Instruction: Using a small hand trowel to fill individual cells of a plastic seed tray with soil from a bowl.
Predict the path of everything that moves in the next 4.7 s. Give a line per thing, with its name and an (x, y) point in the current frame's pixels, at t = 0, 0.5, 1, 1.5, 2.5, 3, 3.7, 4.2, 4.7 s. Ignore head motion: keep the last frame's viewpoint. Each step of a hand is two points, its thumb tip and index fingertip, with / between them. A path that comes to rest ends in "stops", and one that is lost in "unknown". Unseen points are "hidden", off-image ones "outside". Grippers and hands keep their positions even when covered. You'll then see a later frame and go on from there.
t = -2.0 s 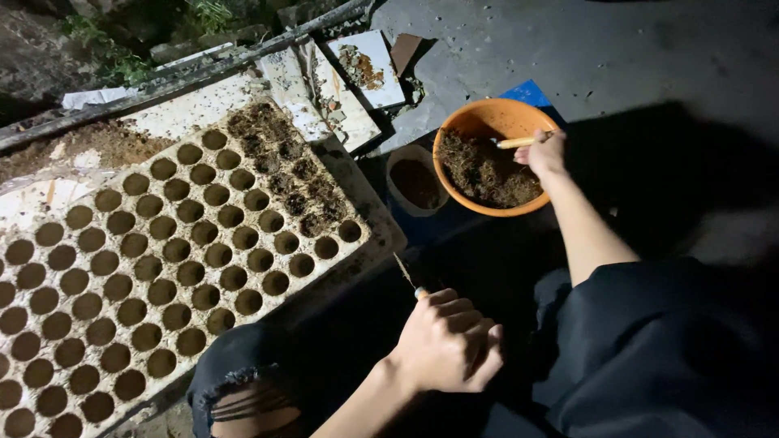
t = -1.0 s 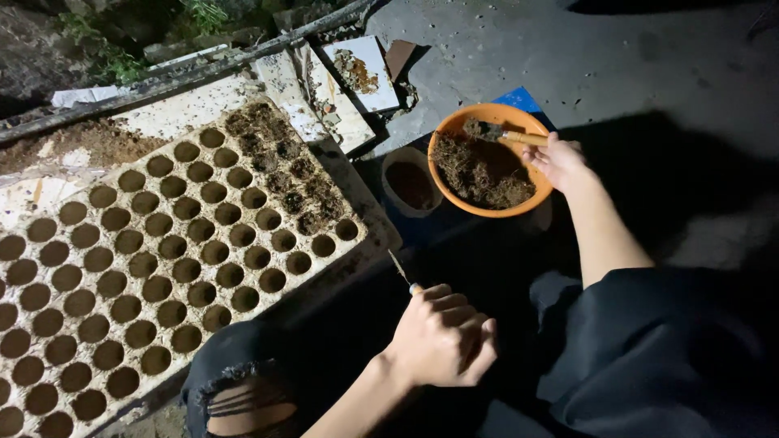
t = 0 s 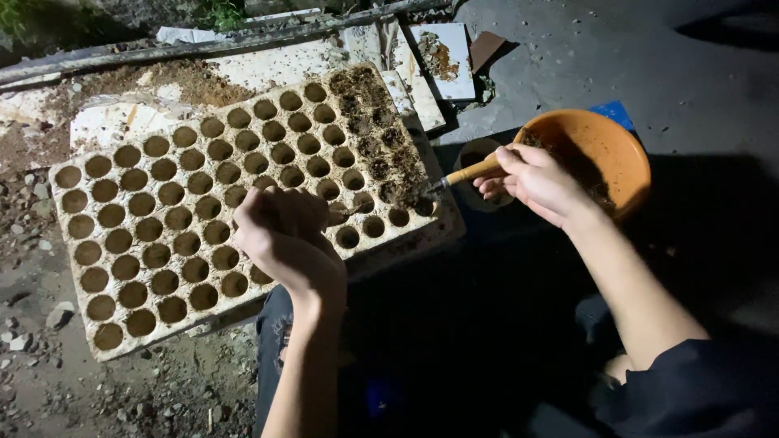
small wooden-handled trowel: (465, 174) (452, 180) (618, 103) (579, 163) (569, 151) (568, 152) (569, 150) (582, 139) (587, 111)
narrow-bladed mini trowel: (326, 219) (339, 217) (354, 217) (361, 222) (358, 221) (357, 220) (355, 217) (353, 217) (336, 213)
left hand: (253, 184)/(285, 231) (272, 175)/(299, 228) (283, 200)/(310, 213) (328, 160)/(350, 217) (301, 196)/(326, 234) (311, 199)/(337, 221) (317, 200)/(336, 228) (303, 202)/(316, 227) (272, 201)/(287, 229)
right hand: (503, 145)/(490, 159) (469, 152)/(475, 164) (691, 77)/(673, 92) (596, 165)/(599, 155) (611, 147)/(604, 153) (606, 153)/(599, 157) (604, 151)/(587, 157) (621, 142)/(601, 147) (633, 111)/(615, 121)

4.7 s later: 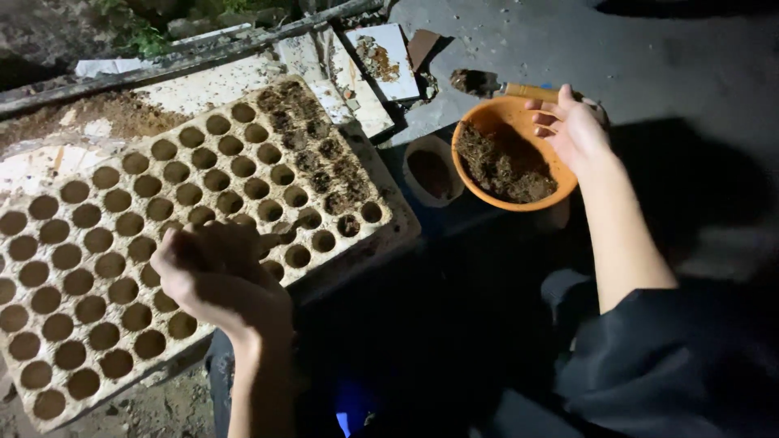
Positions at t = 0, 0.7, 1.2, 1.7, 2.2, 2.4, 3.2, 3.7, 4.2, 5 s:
small wooden-handled trowel: (521, 90) (380, 194) (364, 217) (359, 219) (354, 207) (362, 184) (337, 160) (314, 188) (329, 199) (310, 223)
narrow-bladed mini trowel: (268, 241) (262, 252) (225, 285) (222, 279) (236, 262) (229, 264) (248, 299) (263, 325) (298, 339) (294, 340)
left hand: (193, 241)/(212, 270) (175, 216)/(218, 260) (146, 250)/(205, 289) (147, 245)/(207, 274) (133, 232)/(186, 263) (128, 232)/(181, 268) (177, 279)/(230, 307) (209, 306)/(247, 357) (343, 358)/(335, 401) (348, 375)/(338, 413)
right hand: (563, 85)/(549, 96) (387, 177)/(394, 178) (367, 212)/(376, 202) (361, 214)/(369, 215) (348, 199)/(358, 188) (362, 181)/(368, 168) (339, 137)/(337, 119) (269, 124)/(308, 170) (291, 120)/(330, 159) (265, 151)/(313, 185)

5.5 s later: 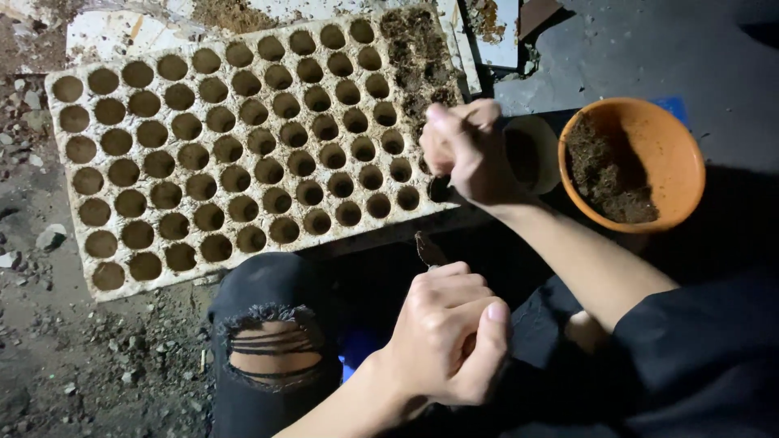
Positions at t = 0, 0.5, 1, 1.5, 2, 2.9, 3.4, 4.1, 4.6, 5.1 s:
small wooden-handled trowel: (439, 170) (439, 171) (456, 163) (461, 165) (496, 197) (458, 198) (460, 197) (463, 195) (461, 186) (701, 103)
narrow-bladed mini trowel: (437, 268) (437, 275) (440, 271) (444, 276) (451, 295) (452, 291) (457, 298) (457, 294) (455, 290) (457, 287)
left hand: (499, 312)/(479, 347) (509, 323)/(484, 355) (510, 320)/(485, 351) (520, 328)/(491, 358) (551, 362)/(520, 373) (554, 364)/(526, 358) (552, 373)/(533, 363) (552, 373)/(526, 356) (542, 366)/(520, 359) (527, 349)/(503, 361)
right hand: (432, 114)/(461, 169) (432, 120)/(461, 171) (476, 82)/(484, 141) (490, 99)/(482, 154) (571, 166)/(550, 199) (479, 171)/(463, 193) (458, 172)/(448, 193) (479, 161)/(464, 177) (468, 159)/(459, 179) (773, 84)/(734, 107)

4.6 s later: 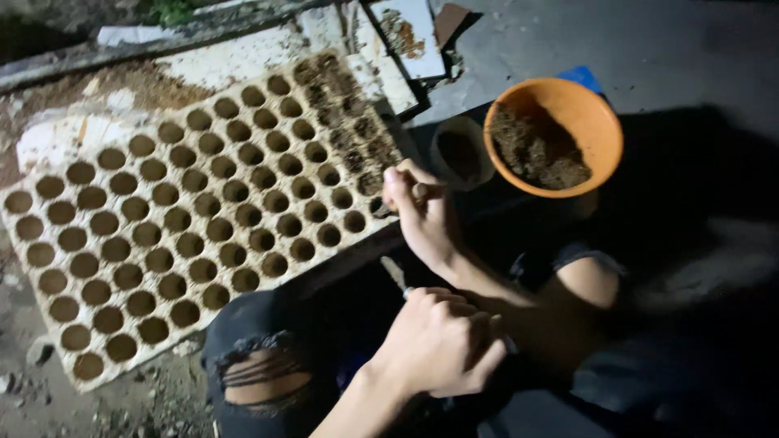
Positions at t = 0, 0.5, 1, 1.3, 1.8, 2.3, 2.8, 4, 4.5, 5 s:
small wooden-handled trowel: (394, 200) (584, 78) (557, 158) (538, 156) (539, 143) (534, 141) (538, 142) (549, 145) (575, 141) (578, 120)
narrow-bladed mini trowel: (408, 292) (409, 290) (403, 287) (406, 285) (407, 282) (405, 288) (411, 284) (409, 282) (409, 278) (422, 275)
left hand: (496, 341)/(478, 341) (483, 330)/(466, 346) (475, 322)/(462, 336) (475, 320)/(463, 336) (476, 319)/(464, 335) (475, 324)/(467, 333) (484, 325)/(471, 335) (480, 320)/(471, 329) (481, 315)/(465, 331) (498, 319)/(487, 327)
right hand: (392, 175)/(391, 194) (632, 50)/(611, 74) (569, 152)/(571, 153) (552, 151)/(555, 155) (559, 141)/(556, 138) (554, 135)/(548, 142) (563, 140)/(556, 140) (568, 139)/(559, 147) (599, 138)/(588, 148) (610, 118)/(595, 128)

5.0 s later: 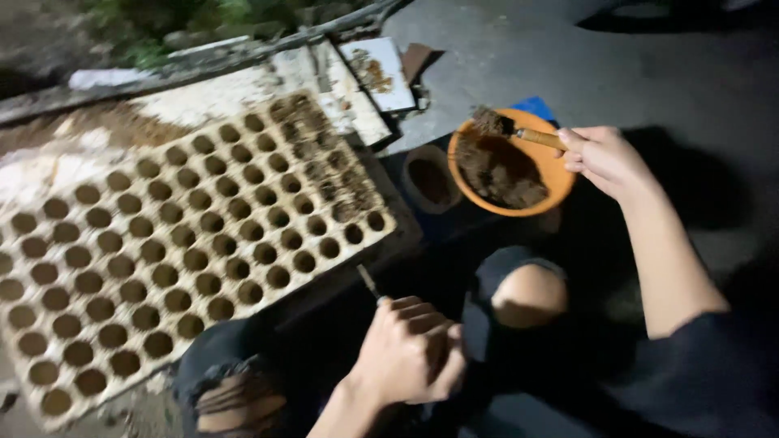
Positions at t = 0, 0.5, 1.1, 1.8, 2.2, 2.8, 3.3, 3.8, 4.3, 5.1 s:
small wooden-handled trowel: (536, 137) (412, 171) (391, 198) (351, 186) (347, 185) (347, 196) (341, 207) (333, 214) (336, 215) (348, 202)
narrow-bladed mini trowel: (381, 299) (241, 278) (276, 266) (299, 262) (296, 262) (269, 262) (266, 262) (262, 268) stops
left hand: (456, 339)/(446, 348) (178, 299)/(215, 320) (193, 278)/(236, 312) (235, 270)/(265, 300) (234, 259)/(270, 287) (179, 278)/(223, 302) (171, 279)/(214, 303) (169, 273)/(221, 309) (166, 276)/(225, 312) (171, 277)/(224, 315)
right hand: (564, 134)/(552, 144) (434, 152)/(426, 160) (406, 181)/(402, 183) (336, 158)/(361, 171) (327, 153)/(347, 165) (333, 177)/(349, 178) (330, 200)/(345, 194) (323, 210)/(335, 202) (324, 209)/(336, 201) (336, 188)/(351, 190)

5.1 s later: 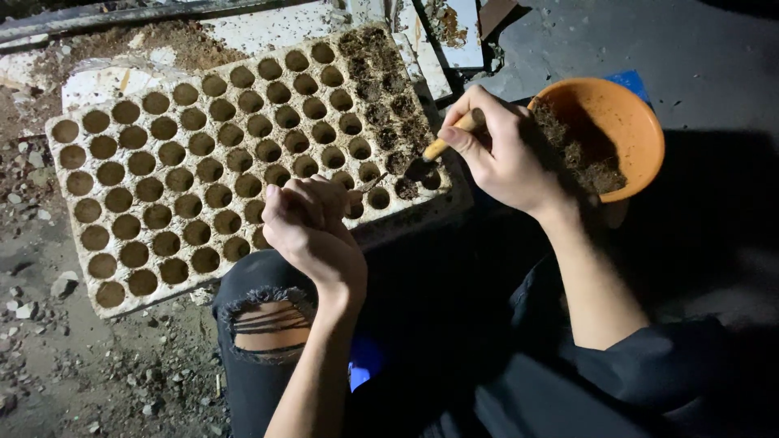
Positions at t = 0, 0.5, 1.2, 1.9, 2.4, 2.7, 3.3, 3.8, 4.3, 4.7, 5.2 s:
small wooden-handled trowel: (437, 147) (435, 155) (429, 157) (433, 156) (428, 160) (436, 159) (434, 169) (428, 176) (447, 159) (453, 117) (424, 144)
narrow-bladed mini trowel: (355, 195) (357, 193) (354, 195) (355, 198) (354, 197) (356, 196) (355, 198) (352, 200) (350, 198) (352, 201) (337, 201)
right hand: (430, 129)/(441, 135) (425, 143)/(434, 142) (422, 141)/(433, 141) (424, 143)/(434, 143) (419, 144)/(432, 146) (426, 138)/(443, 141) (412, 152)/(431, 161) (416, 158)/(431, 171) (435, 122)/(449, 151) (471, 90)/(468, 95) (420, 101)/(427, 122)

